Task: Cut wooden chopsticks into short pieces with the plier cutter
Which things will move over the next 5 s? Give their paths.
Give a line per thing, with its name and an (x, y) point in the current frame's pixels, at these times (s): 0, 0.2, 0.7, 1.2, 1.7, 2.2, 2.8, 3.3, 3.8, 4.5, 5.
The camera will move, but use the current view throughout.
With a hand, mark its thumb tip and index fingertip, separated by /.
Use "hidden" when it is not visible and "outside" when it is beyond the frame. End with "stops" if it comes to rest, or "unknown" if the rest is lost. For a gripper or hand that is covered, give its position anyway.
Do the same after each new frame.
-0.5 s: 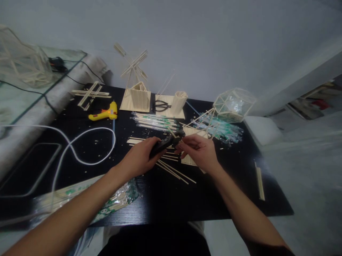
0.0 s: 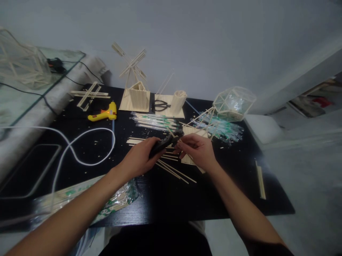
black plier cutter: (166, 142) (165, 142) (165, 142) (166, 142) (165, 142) (165, 142) (160, 137) (162, 141) (165, 140) (167, 143) (166, 149)
long wooden chopstick: (187, 151) (186, 151) (186, 151) (185, 151) (184, 152) (184, 151) (183, 152) (176, 150) stops
left hand: (164, 151)/(162, 146) (163, 150)/(161, 147) (163, 150)/(158, 151) (162, 151)/(159, 149) (157, 152)/(157, 149) (159, 151)/(160, 146) (160, 145)/(155, 146) (162, 147)/(154, 150) (161, 146)/(155, 150) (162, 149)/(157, 151) (163, 153)/(155, 157)
right hand: (178, 145)/(179, 143) (178, 144)/(180, 143) (178, 144)/(179, 143) (178, 145)/(179, 144) (177, 145)/(179, 144) (178, 146)/(179, 144) (174, 144)/(175, 141) (168, 143)/(170, 143) (174, 142)/(172, 141) (177, 143)/(177, 151) (177, 152)/(175, 146)

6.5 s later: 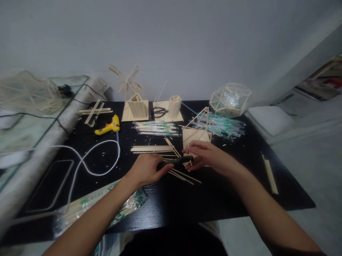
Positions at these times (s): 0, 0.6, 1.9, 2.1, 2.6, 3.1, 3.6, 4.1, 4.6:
black plier cutter: (177, 161) (169, 150) (143, 130) (140, 130) (140, 130) (137, 130) stops
short chopstick piece: (191, 157) (215, 152) (157, 142) (154, 141) stops
left hand: (172, 164)/(160, 169) (166, 154)/(156, 164) (155, 142)/(153, 147) (153, 140)/(153, 144) (154, 141)/(153, 144) (152, 139)/(151, 143) stops
right hand: (186, 148)/(188, 153) (210, 151)/(216, 155) (154, 145)/(160, 143) (158, 126)/(161, 126) (168, 106)/(172, 101) (171, 106)/(173, 99) (176, 100)/(178, 91) (170, 95)/(169, 90) (156, 135)/(163, 131)

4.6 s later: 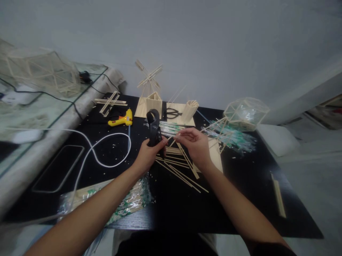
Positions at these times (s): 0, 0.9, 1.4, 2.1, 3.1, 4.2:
short chopstick piece: (169, 139) (169, 141) (170, 141) (169, 142) (169, 141) (170, 147)
left hand: (168, 139)/(166, 143) (172, 141)/(168, 144) (171, 144)/(169, 142) stops
right hand: (174, 136)/(180, 134) (170, 141)/(173, 137) (171, 139)/(176, 138) (170, 141)/(174, 137) (172, 139)/(175, 137) (174, 154)/(175, 155)

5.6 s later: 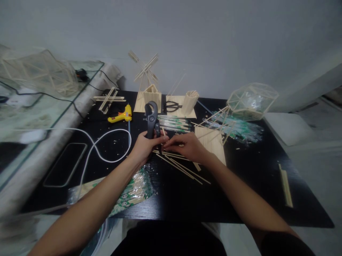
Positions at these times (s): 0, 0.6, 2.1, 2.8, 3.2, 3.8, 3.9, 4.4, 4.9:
black plier cutter: (152, 120) (161, 125) (170, 171) (168, 169) (165, 168) (148, 172) (148, 170) (157, 155) (172, 148)
short chopstick piece: (164, 134) (169, 141) hidden hidden hidden hidden hidden (177, 165) (173, 162)
left hand: (169, 139)/(164, 134) (174, 144)/(168, 142) (171, 180)/(168, 178) (171, 178)/(168, 176) (172, 179)/(167, 173) (138, 180)/(141, 165) (138, 179)/(141, 165) (163, 166)/(156, 167) (178, 168)/(171, 168)
right hand: (165, 150)/(164, 149) (169, 149)/(176, 142) (173, 179)/(172, 172) (171, 178)/(169, 165) (171, 179)/(170, 166) (171, 181)/(172, 166) (171, 182)/(173, 164) (175, 177)/(176, 157) (171, 175)/(171, 156)

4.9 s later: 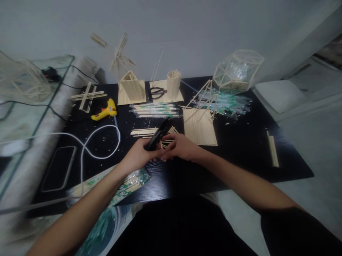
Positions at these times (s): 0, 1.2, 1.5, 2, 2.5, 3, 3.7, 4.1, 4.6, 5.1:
black plier cutter: (158, 134) (148, 127) (149, 130) (158, 135) (161, 138) (161, 138) (158, 137) (159, 136) stops
short chopstick piece: (162, 148) (160, 141) (169, 133) (169, 133) (171, 134) (170, 134) (166, 133) (171, 133) stops
left hand: (166, 152)/(161, 153) (158, 138)/(157, 138) (146, 137)/(143, 126) (151, 143)/(151, 131) (157, 146)/(153, 135) (155, 147)/(152, 142) (154, 145)/(150, 143) (164, 139)/(162, 139) (160, 138)/(156, 144) (160, 135)/(157, 144)
right hand: (162, 160)/(161, 142) (160, 147)/(162, 149) (170, 136)/(168, 137) (171, 136)/(169, 137) (175, 137)/(172, 143) (173, 137)/(173, 144) (167, 138)/(166, 140) (169, 135)/(170, 138) stops

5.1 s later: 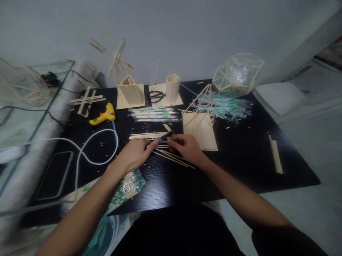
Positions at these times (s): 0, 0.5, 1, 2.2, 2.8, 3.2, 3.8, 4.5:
short chopstick piece: (169, 140) (165, 146) (165, 149) stops
left hand: (158, 141)/(155, 149) (167, 154)/(163, 139) (165, 151)/(163, 142) (167, 155)/(163, 147) stops

